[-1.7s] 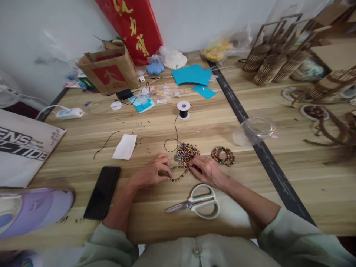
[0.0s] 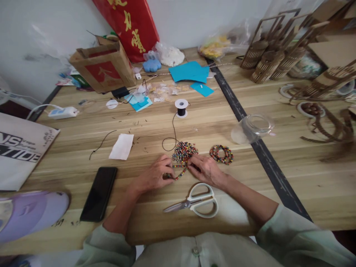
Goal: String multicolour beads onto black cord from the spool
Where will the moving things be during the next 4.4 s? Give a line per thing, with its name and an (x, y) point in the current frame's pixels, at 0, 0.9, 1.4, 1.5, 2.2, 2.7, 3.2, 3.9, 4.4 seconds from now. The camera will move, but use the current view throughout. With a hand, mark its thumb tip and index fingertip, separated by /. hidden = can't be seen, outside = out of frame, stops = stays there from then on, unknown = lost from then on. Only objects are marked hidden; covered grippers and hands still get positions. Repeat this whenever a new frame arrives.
left hand: (175, 180)/(174, 181) (178, 178)/(177, 180) (179, 178)/(178, 178) (180, 177)/(178, 178) (183, 175)/(181, 177) (183, 174)/(182, 175) (183, 173)/(183, 174) (183, 173)/(185, 174) (184, 174)/(186, 172)

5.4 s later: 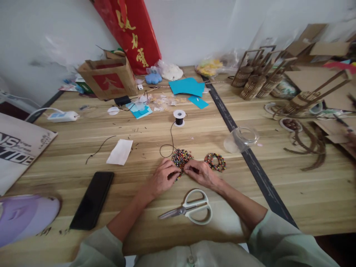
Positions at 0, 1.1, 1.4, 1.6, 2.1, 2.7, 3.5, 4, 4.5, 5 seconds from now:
multicolour bead strand on black cord: (179, 177) (177, 174) (177, 174) (176, 174) (174, 174) (172, 184) stops

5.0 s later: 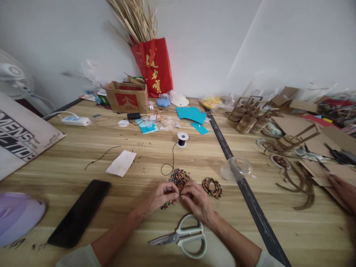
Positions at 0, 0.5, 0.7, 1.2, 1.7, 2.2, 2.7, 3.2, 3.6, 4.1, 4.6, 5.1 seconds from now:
multicolour bead strand on black cord: (168, 204) (169, 204) (169, 205) (171, 206) (174, 204) (176, 202) (183, 202) (182, 205) (175, 203) (171, 207) stops
left hand: (182, 196)/(177, 198) (183, 195)/(177, 196) (183, 196)/(178, 197) (182, 199)/(180, 200) (183, 202)/(179, 195) (181, 200)/(179, 198) (180, 201)/(183, 202) (180, 201)/(182, 201) (174, 199)/(179, 200) (180, 203)/(177, 199) stops
right hand: (183, 196)/(180, 197) (182, 195)/(182, 197) (182, 194)/(182, 198) (184, 198)/(180, 199) (186, 197)/(183, 199) (183, 196)/(182, 200) (182, 193)/(182, 196) (181, 195)/(182, 198) (181, 200)/(181, 196) (181, 202)/(178, 205) (180, 206)/(178, 203) (179, 205)/(178, 203)

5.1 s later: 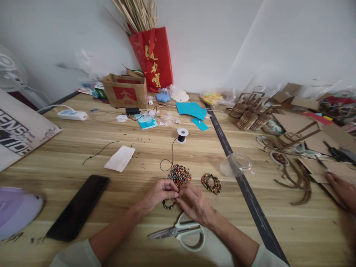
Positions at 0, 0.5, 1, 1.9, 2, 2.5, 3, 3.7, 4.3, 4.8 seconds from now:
multicolour bead strand on black cord: (170, 203) (171, 205) (174, 204) (176, 207) (176, 207) (176, 202) stops
left hand: (181, 196)/(176, 194) (182, 197)/(177, 194) (182, 194)/(179, 196) (184, 200)/(179, 198) (184, 199)/(178, 199) (181, 190)/(177, 193) (178, 187)/(176, 193) (179, 187)/(176, 192) (180, 192)/(176, 194) (180, 193)/(174, 196)
right hand: (178, 200)/(177, 199) (181, 197)/(178, 200) (183, 194)/(181, 197) (182, 195)/(181, 198) (182, 194)/(181, 199) (182, 192)/(179, 193) (182, 191)/(181, 196) (183, 192)/(180, 195) (181, 195)/(177, 197) (181, 194)/(179, 199)

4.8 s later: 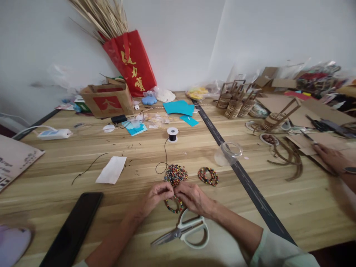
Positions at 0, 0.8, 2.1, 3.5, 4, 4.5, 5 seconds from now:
right hand: (177, 194)/(176, 200) (179, 194)/(177, 196) (177, 196)/(176, 197) (177, 200)/(173, 198) (177, 202)/(172, 197) (177, 202)/(171, 198) (177, 192)/(175, 195)

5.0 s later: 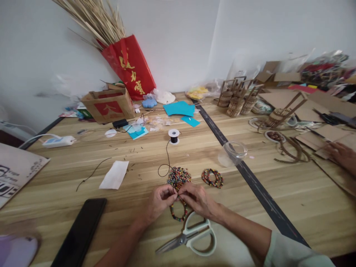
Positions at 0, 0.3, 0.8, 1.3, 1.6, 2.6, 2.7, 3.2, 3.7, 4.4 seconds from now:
left hand: (181, 197)/(176, 197) (179, 198)/(176, 198) (176, 198)/(177, 199) (176, 197)/(178, 199) (176, 196)/(178, 201) (176, 191)/(175, 194) (177, 192)/(175, 193) (182, 206)/(177, 197) (179, 197)/(175, 197) (180, 199)/(176, 198)

